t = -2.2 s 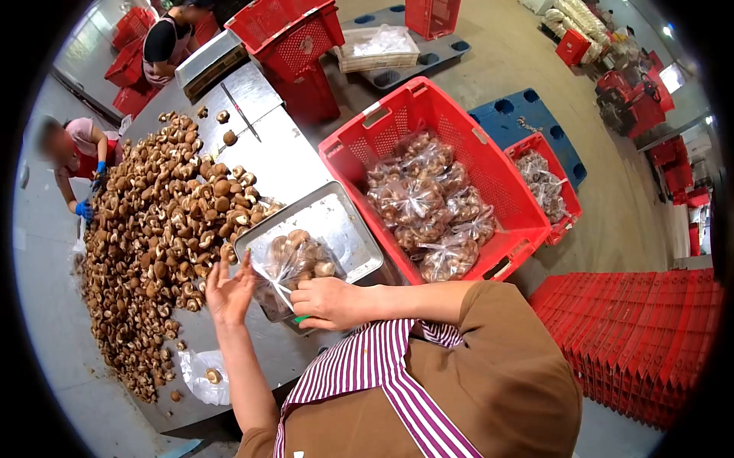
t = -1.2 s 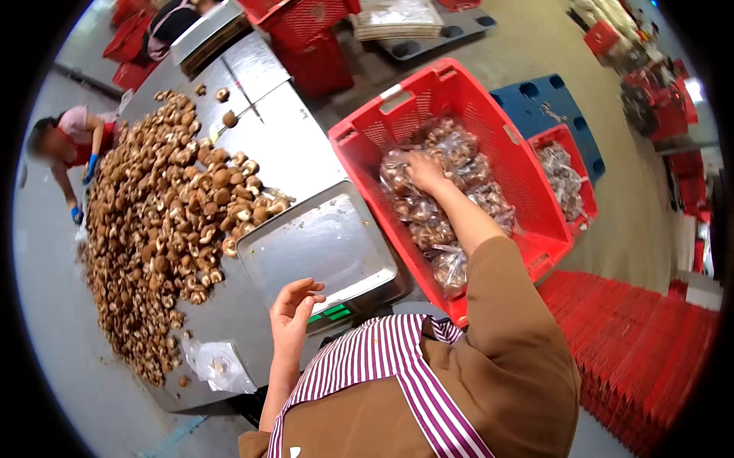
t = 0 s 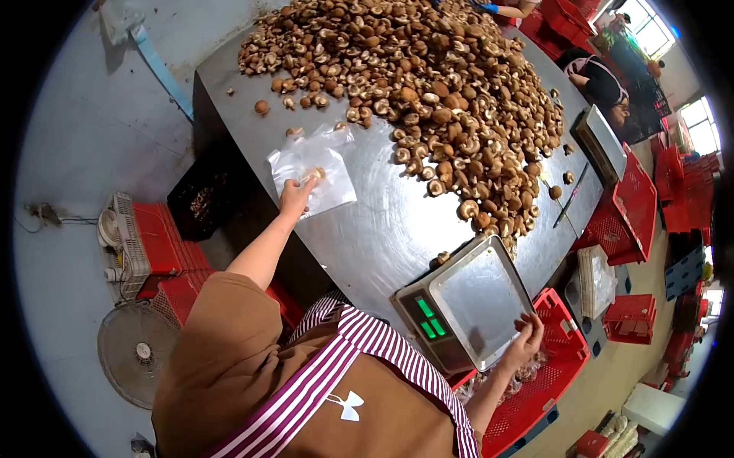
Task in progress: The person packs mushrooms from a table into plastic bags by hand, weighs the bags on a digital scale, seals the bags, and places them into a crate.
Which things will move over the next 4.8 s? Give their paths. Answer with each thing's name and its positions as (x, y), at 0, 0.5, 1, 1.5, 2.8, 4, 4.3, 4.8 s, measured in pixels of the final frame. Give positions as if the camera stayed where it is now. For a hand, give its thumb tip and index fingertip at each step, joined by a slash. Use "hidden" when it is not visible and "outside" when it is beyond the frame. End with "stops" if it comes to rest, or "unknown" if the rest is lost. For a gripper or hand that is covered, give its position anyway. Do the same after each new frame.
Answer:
clear plastic bag: hidden (312, 169) (320, 186) (368, 196) (401, 216) (393, 225) (384, 234) (383, 222)
stack of flat plastic bags: (312, 177) (299, 168) (306, 185) (306, 177) stops
brown mushroom with pale stem: (317, 174) (294, 134) stops
left hand: (315, 182)/(302, 184) (314, 191)/(314, 192) (300, 187)/(301, 185) (322, 172)/(323, 168) (378, 213)/(385, 211) (388, 221)/(380, 225) (386, 223)/(382, 233) (361, 205)/(356, 215)
right hand: (529, 324)/(530, 314) (335, 198)/(346, 184) (326, 206)/(328, 207) (377, 214)/(377, 202) (414, 226)/(419, 199) (405, 240)/(414, 236) (374, 235)/(384, 238) (427, 234)/(420, 237)

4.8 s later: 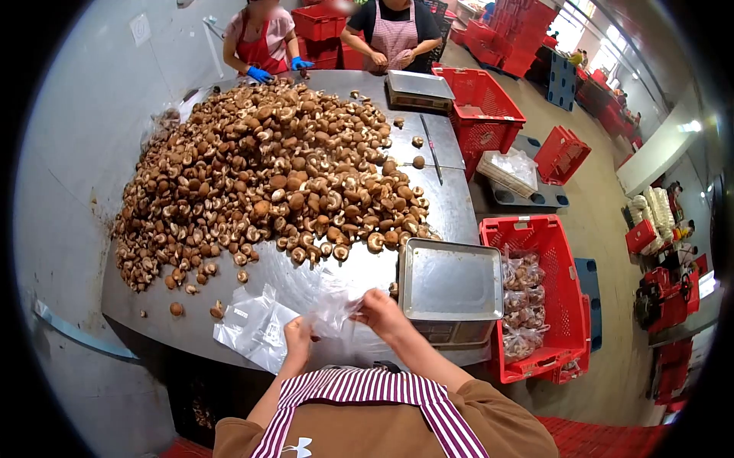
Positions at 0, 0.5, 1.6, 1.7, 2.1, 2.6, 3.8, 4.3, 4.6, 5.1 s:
clear plastic bag: (333, 314) (357, 307) (334, 330) (342, 327) (351, 306) (329, 282) (298, 247) (309, 241) (323, 239) (324, 239)
left hand: (308, 317)/(312, 326) (332, 332)/(324, 302) (287, 327)/(291, 327) (286, 329)/(291, 328) (315, 306)/(324, 303) (294, 282)/(301, 276) (256, 229)/(268, 230) (267, 212)/(275, 222) (290, 212)/(293, 215) (315, 208)/(314, 208)
right hand: (365, 293)/(363, 300) (335, 315)/(337, 318) (380, 304)/(373, 307) (391, 291)/(380, 294) (395, 277)/(385, 273) (365, 256)/(358, 258) (335, 219)/(328, 227) (339, 203)/(339, 213) (351, 201)/(351, 208) (330, 207)/(341, 205)

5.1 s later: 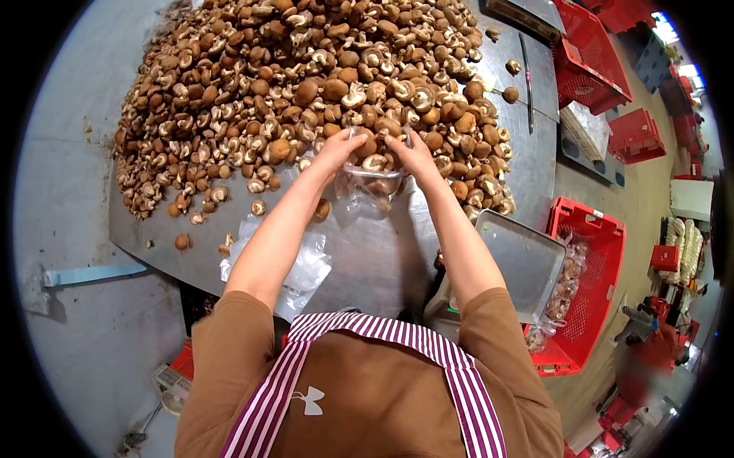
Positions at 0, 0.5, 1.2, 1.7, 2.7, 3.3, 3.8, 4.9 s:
clear plastic bag: (372, 181) (377, 228) (373, 284) (374, 287) (516, 315) (521, 331) (517, 318) (521, 317)
left hand: (365, 137)/(364, 132) (347, 221)/(354, 208) (319, 276)/(326, 275) (336, 286)/(342, 285) (490, 307)/(489, 305) (503, 314)/(502, 301) (479, 304)/(475, 300) (397, 291)/(409, 301)
right hand: (388, 139)/(402, 132) (417, 219)/(413, 205) (447, 261)/(443, 254) (408, 255)/(423, 242) (552, 339)/(554, 329) (554, 360)/(566, 349) (499, 302)/(514, 287) (408, 343)/(413, 329)

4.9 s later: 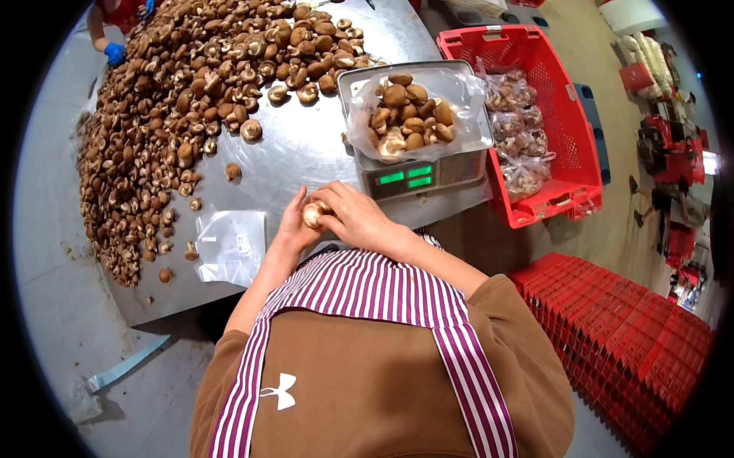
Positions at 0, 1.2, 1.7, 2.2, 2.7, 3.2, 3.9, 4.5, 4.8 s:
clear plastic bag: (411, 118) (411, 118) (411, 118) (434, 107) (461, 92) (444, 105) (458, 99) (474, 87) (510, 68)
small brown mushroom: (313, 214) (259, 163) stops
left hand: (304, 185)/(325, 190) (266, 148)/(254, 135) (348, 142)/(329, 114) (387, 78)/(393, 83) (404, 70)/(414, 76) (382, 94)/(382, 83) (391, 88)/(399, 92) (352, 62)/(354, 53) (506, 148)/(511, 129)
right hand: (322, 217)/(320, 201) (485, 136)/(489, 117) (469, 134)/(506, 102) (482, 84)/(476, 91) (475, 84)/(466, 74) (429, 98)/(427, 92) (420, 87)/(405, 87) (423, 146)/(429, 136) (445, 130)/(456, 88)

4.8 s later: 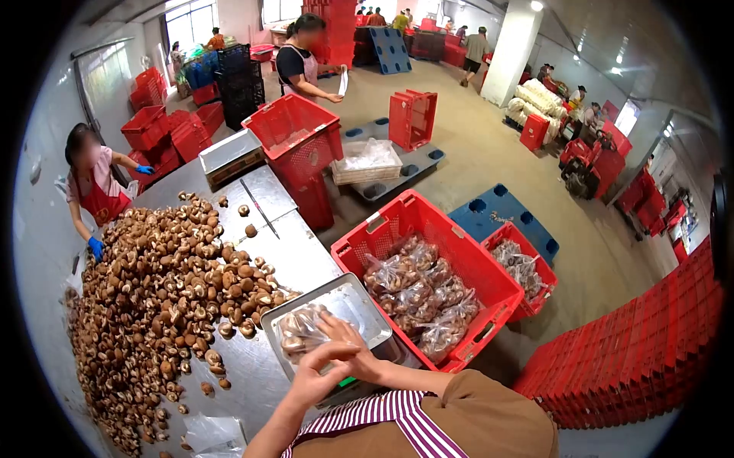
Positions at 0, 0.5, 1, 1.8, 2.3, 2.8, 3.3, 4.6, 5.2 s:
clear plastic bag: (305, 332) (380, 341) (385, 261) (373, 261) stops
left hand: (346, 365)/(349, 348) (365, 357)/(368, 342) (349, 365)/(350, 359) (268, 367)/(123, 244) unknown
right hand: (325, 353)/(320, 323) (394, 316)/(387, 314) (386, 239)/(381, 233) (440, 294)/(436, 292) (439, 291)/(436, 289) (437, 288)/(432, 286) (436, 294)/(432, 292) (410, 299)/(421, 295) (427, 321)/(432, 310)

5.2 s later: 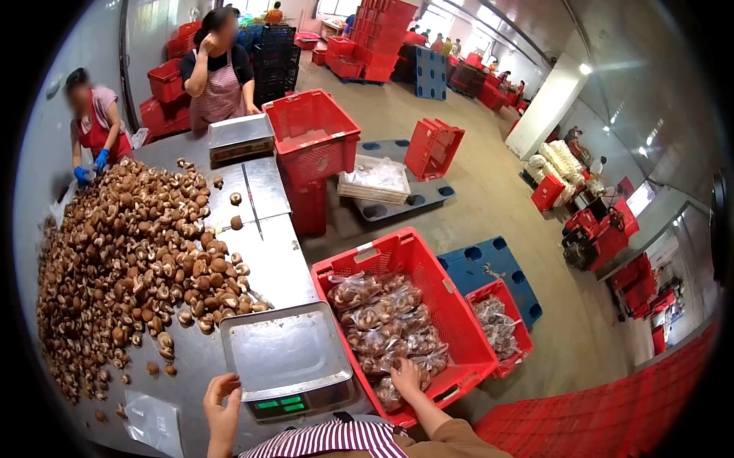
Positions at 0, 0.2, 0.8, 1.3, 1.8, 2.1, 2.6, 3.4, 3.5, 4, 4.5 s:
clear plastic bag: hidden hidden (140, 426) (147, 424) (147, 422) (154, 425) (168, 421) (164, 400) (165, 400) (166, 406) (183, 367)
left hand: (237, 394)/(234, 379) (233, 400)/(234, 391) (165, 427)/(167, 430) (149, 425)/(145, 421) (147, 426)/(146, 423) (143, 419)/(142, 417) (147, 401)/(150, 398) (166, 407)/(165, 409) (167, 406)/(165, 408) (171, 412)/(166, 413) (156, 416)/(156, 421)
right hand: (391, 368)/(400, 358) (384, 366)/(390, 357) (270, 368)/(265, 362) (175, 425)/(170, 421) (167, 415)/(171, 418) (170, 422)/(174, 424) (189, 429)/(176, 419) (170, 411)/(160, 403) (163, 410)/(154, 404) (164, 409)/(171, 412) (187, 373)/(190, 377)

